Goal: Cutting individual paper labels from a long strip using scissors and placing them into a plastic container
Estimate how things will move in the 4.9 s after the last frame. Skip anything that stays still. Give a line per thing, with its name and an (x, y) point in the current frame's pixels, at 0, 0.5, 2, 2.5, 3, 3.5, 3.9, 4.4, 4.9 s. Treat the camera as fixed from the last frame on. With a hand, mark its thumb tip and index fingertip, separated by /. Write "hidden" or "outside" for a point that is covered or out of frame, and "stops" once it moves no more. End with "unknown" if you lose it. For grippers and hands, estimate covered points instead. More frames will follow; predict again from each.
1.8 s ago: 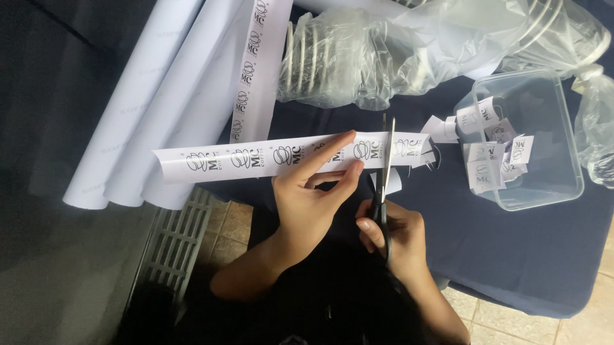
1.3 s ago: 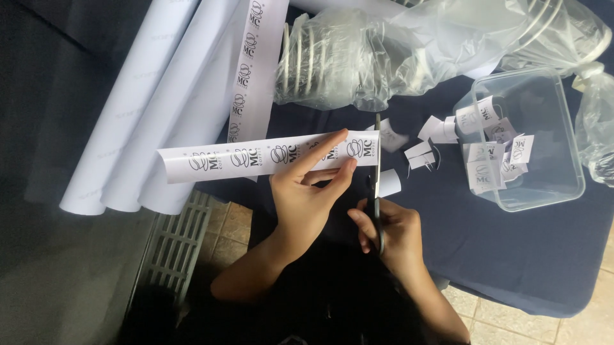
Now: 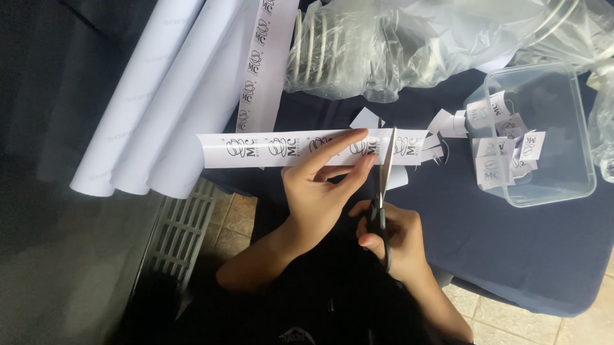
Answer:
black-handled scissors: (380, 204) (377, 203) (375, 191) (373, 184) (368, 192) (364, 190) (364, 190) (373, 192) (378, 160)
white paper strip of MC Coffee labels: (312, 149) (309, 149) (292, 140) (288, 129) (287, 138) (294, 137) (298, 132) (265, 112) (285, 113)
left hand: (372, 159)/(361, 132) (368, 159)/(358, 133) (365, 147)/(356, 124) (345, 134)/(340, 117) (340, 133)/(345, 118) (339, 139)/(348, 125) (346, 137)/(354, 125) (335, 127)/(309, 88) (374, 214)/(387, 205)
right hand: (365, 240)/(353, 219) (362, 237)/(351, 217) (348, 212)/(356, 215) (358, 209)/(353, 202) (348, 216)/(350, 206) (346, 215)/(348, 209) (346, 215)/(349, 208) (350, 216)/(366, 178) (376, 209)/(385, 180)

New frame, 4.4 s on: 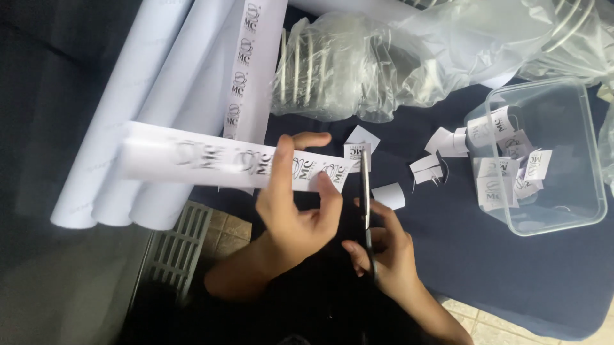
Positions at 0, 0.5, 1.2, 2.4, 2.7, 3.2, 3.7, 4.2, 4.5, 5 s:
black-handled scissors: (367, 218) (374, 179) (410, 234) (374, 246) (374, 243) (372, 242) (371, 233) (371, 228) (394, 226) (429, 216)
white paper strip of MC Coffee labels: (240, 162) (259, 168) (310, 218) (322, 202) (322, 200) (322, 200) (319, 197) (301, 195) (312, 210) (348, 210)
left hand: (321, 169)/(285, 140) (359, 280)/(372, 276) (322, 255)/(315, 185) (363, 206)/(359, 192) (361, 205)/(357, 191) (362, 203)/(357, 190) (359, 201)/(353, 186) (359, 199)/(352, 182) (354, 207)/(367, 202) (367, 222)/(373, 218)
right hand: (343, 245)/(361, 203) (372, 231)/(382, 201) (379, 255)/(399, 222) (356, 287)/(345, 258) (356, 284)/(345, 256) (356, 279)/(344, 255) (344, 255)/(348, 261) (346, 246)/(346, 252) (374, 260)/(359, 227) (396, 227)/(393, 242)

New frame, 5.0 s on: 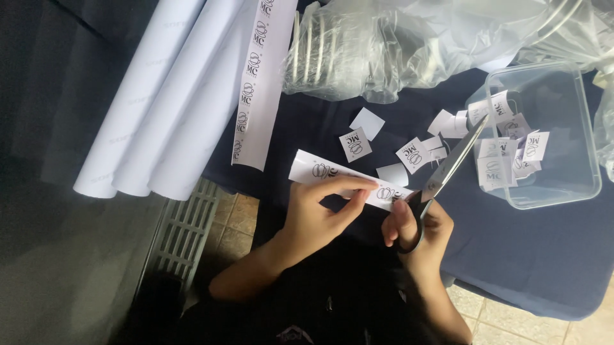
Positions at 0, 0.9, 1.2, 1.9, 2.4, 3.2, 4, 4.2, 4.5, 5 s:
black-handled scissors: (429, 190) (378, 219) (378, 212) (380, 209) (377, 200) (370, 212) (374, 203) (374, 201) (374, 199) (371, 196)
white paper strip of MC Coffee labels: (353, 182) (342, 154) (350, 158) (351, 160) (341, 156) (346, 138) (365, 154) (364, 154) (364, 153) (358, 150)
left hand: (371, 189)/(376, 183) (369, 164)/(360, 143) (370, 166)/(368, 147) (373, 166)/(367, 149) (371, 164)/(367, 144) (347, 149)/(339, 129) (363, 164)/(355, 145) stops
right hand: (397, 200)/(395, 216) (357, 237)/(352, 236) (357, 232)/(351, 231) (357, 224)/(359, 238) (356, 218)/(352, 230) (349, 234)/(347, 231) (354, 220)/(350, 223) (353, 219)/(353, 227) (353, 215)/(354, 227) (350, 212)/(351, 228)

